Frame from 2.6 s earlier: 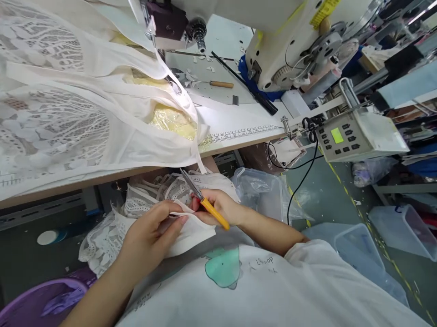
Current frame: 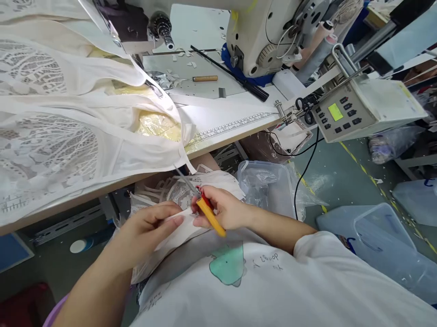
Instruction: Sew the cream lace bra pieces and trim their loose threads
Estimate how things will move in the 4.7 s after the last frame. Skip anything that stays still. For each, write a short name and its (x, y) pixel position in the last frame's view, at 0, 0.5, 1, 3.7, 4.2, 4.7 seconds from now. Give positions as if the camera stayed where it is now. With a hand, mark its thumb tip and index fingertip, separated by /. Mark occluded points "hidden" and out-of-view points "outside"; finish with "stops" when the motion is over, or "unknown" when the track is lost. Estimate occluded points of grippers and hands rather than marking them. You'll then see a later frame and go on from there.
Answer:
orange and red handled scissors: (201, 202) (205, 220) (207, 213) (198, 159) (238, 201) (228, 229)
cream lace bra: (171, 236) (158, 241) (158, 241) (147, 242) (147, 242) hidden
cream lace bra: (61, 153) (61, 153) (61, 153) (55, 178) (114, 204) (159, 237)
left hand: (185, 217)/(187, 228) (173, 215)/(175, 219) (172, 216)/(169, 226) unknown
right hand: (188, 231)/(200, 208) (201, 248)/(218, 229) (200, 232)/(220, 224) (163, 201)/(192, 178) (219, 219)/(227, 211) (223, 235)/(225, 231)

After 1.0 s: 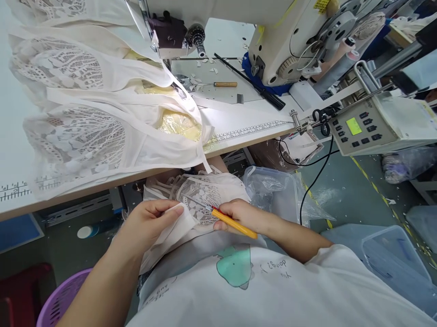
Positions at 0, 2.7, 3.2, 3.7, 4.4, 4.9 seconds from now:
orange and red handled scissors: (217, 213) (225, 157) (252, 203) (237, 229) (233, 211) (212, 192)
cream lace bra: (171, 233) (159, 233) (159, 233) hidden hidden hidden
cream lace bra: (92, 141) (71, 165) (127, 194) (166, 231) (166, 243) (163, 244)
right hand: (209, 230)/(229, 224) (189, 194)/(214, 176) (232, 218)/(240, 211) (232, 235)/(235, 232) (227, 243)/(230, 217) (216, 219)/(229, 193)

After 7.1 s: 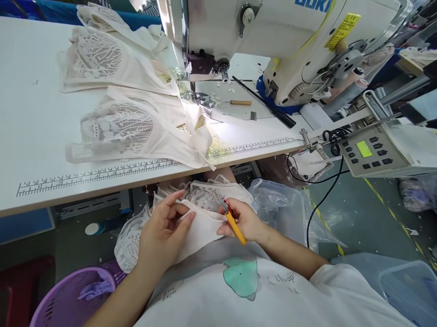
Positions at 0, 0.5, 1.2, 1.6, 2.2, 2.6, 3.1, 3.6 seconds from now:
orange and red handled scissors: (229, 216) (235, 218) (229, 211) (235, 202) (231, 221) (233, 221) (235, 212) (229, 210)
cream lace bra: (190, 232) (183, 242) (201, 223) (205, 229) (194, 230) stops
left hand: (193, 213)/(182, 193) (195, 219)/(196, 228) (199, 217)/(205, 201) (218, 215)/(217, 223) (210, 209)/(202, 217) (209, 210)/(202, 216) (208, 211)/(202, 212) (204, 209)/(199, 213)
right hand: (213, 237)/(223, 218) (215, 228)/(225, 222) (213, 227)/(231, 217) (224, 221)/(230, 214) (225, 247)/(242, 232) (224, 242)/(243, 232) (216, 229)/(223, 216) (212, 230)/(223, 213)

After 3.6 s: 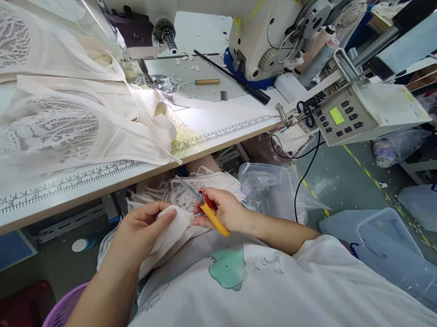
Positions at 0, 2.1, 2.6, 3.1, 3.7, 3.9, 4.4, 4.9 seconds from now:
orange and red handled scissors: (206, 206) (146, 146) (243, 187) (221, 229) (210, 194) (198, 197) (188, 194) (193, 195)
cream lace bra: (169, 236) (125, 266) (125, 266) (125, 266) hidden hidden hidden hidden
cream lace bra: (72, 132) (48, 155) (83, 203) (148, 238) (156, 253) (155, 254) (152, 254) (168, 233)
left hand: (177, 210)/(174, 215) outside/(9, 186) unknown
right hand: (185, 233)/(201, 210) (139, 176)/(156, 160) (214, 219)/(232, 201) (213, 244)/(218, 232) (210, 222)/(222, 198) (201, 227)/(213, 198) (185, 222)/(205, 197) (185, 225)/(195, 213)

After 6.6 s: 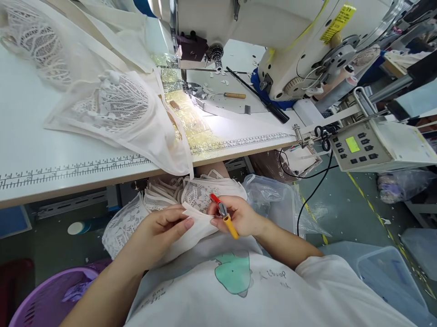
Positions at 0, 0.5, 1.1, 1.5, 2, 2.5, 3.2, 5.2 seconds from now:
orange and red handled scissors: (225, 215) (233, 212) (222, 215) (214, 210) (217, 206) (221, 213) (230, 202) (299, 185)
cream lace bra: (183, 234) (189, 227) (193, 224) (174, 234) (174, 231) (181, 229) (182, 230) (191, 220)
left hand: (197, 218)/(194, 229) (185, 213)/(182, 230) (214, 219)/(212, 221) (197, 208)/(192, 209) (196, 205)/(189, 204) (202, 207)/(193, 210) (203, 203)/(192, 211) (160, 240)/(170, 226)
right hand: (206, 230)/(218, 219) (214, 219)/(228, 215) (212, 225)/(228, 216) (196, 231)/(211, 211) (201, 225)/(211, 210) (217, 245)/(229, 223) (216, 225)/(239, 213) (289, 184)/(296, 185)

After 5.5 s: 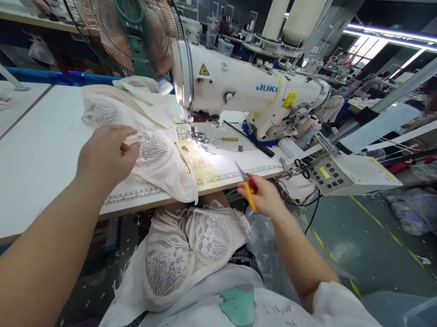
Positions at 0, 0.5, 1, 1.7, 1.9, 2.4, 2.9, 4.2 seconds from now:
orange and red handled scissors: (248, 188) (207, 171) (231, 274) (237, 238) (228, 225) (216, 221) (210, 219) (233, 232)
cream lace bra: (152, 153) (110, 179) (160, 274) (169, 278) (169, 279) (164, 279) (192, 257) (191, 253)
right hand: (238, 190)/(243, 189) (188, 190)/(200, 184) (220, 293)/(231, 278) (235, 275)/(233, 247) (231, 252)/(241, 231) (218, 243)/(230, 218) (202, 250)/(213, 239) (217, 247)/(225, 238)

